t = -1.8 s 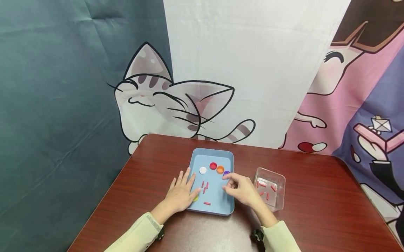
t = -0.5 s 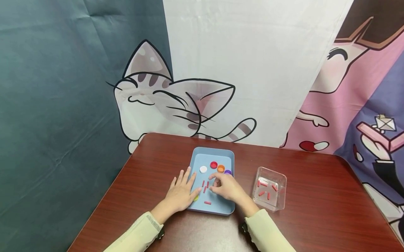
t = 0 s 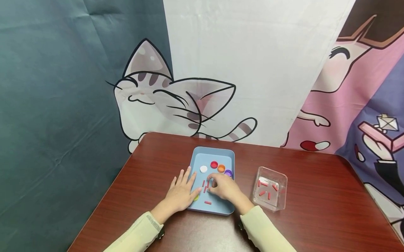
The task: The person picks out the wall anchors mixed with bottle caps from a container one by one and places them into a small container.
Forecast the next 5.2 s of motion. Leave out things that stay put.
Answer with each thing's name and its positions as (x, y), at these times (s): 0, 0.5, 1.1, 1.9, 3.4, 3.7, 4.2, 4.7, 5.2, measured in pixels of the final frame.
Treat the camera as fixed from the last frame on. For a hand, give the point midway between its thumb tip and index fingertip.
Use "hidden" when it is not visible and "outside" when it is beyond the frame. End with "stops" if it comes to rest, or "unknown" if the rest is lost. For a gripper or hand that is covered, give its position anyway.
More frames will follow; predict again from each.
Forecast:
red wall anchor: (208, 184) (208, 185) (208, 184) (210, 184) (227, 180) (232, 179) (242, 180) (255, 181) (265, 182)
right hand: (207, 186) (207, 186) (207, 186) (210, 185) (227, 182) (231, 182) (243, 183) (256, 185) (265, 186)

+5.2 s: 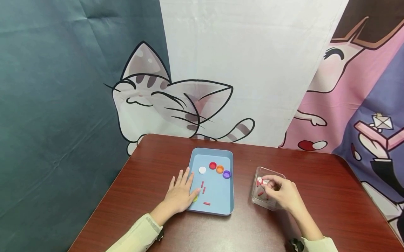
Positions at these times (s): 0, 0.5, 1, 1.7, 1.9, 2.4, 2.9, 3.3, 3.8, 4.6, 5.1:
red wall anchor: (263, 181) (271, 183) (276, 185) (273, 199) stops
right hand: (263, 185) (272, 186) (278, 188) (282, 189) (282, 188) (274, 187) (264, 184) (255, 185) (243, 185) (229, 186) (223, 187)

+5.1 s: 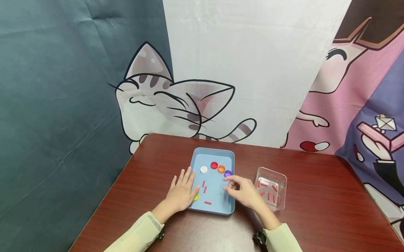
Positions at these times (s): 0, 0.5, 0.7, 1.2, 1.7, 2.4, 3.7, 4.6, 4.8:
red wall anchor: (205, 190) (205, 190) (205, 190) (205, 190) (205, 190) (205, 190) (206, 189) (210, 187) (213, 186)
right hand: (224, 186) (217, 186) (215, 187) (209, 189) (205, 189) (205, 192) (206, 192) (210, 190) (213, 189)

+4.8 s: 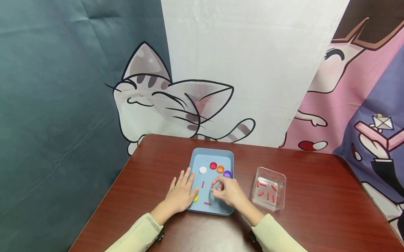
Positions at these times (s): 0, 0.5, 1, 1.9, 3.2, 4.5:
red wall anchor: (213, 186) (220, 183) (230, 183) (250, 181) (273, 178) (273, 189)
right hand: (212, 189) (220, 188) (230, 187) (251, 184) (274, 182) (272, 180)

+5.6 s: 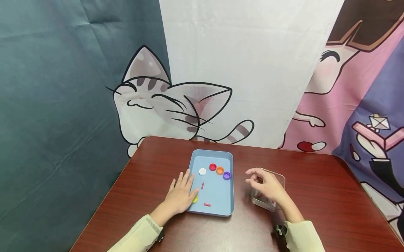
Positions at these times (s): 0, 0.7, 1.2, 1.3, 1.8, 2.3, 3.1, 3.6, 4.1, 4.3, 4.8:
right hand: (247, 180) (235, 181) (225, 181) (223, 181) (217, 182) (210, 184) (203, 186) (202, 187) stops

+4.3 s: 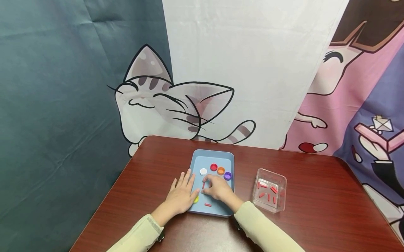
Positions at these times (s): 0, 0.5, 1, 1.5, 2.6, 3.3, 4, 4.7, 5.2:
red wall anchor: (203, 185) (204, 185) (204, 185) (207, 184) (227, 181) (238, 182) (247, 181) (256, 181) (263, 183)
right hand: (202, 189) (201, 189) (203, 188) (206, 188) (226, 184) (238, 185) (247, 185) (255, 186) (262, 187)

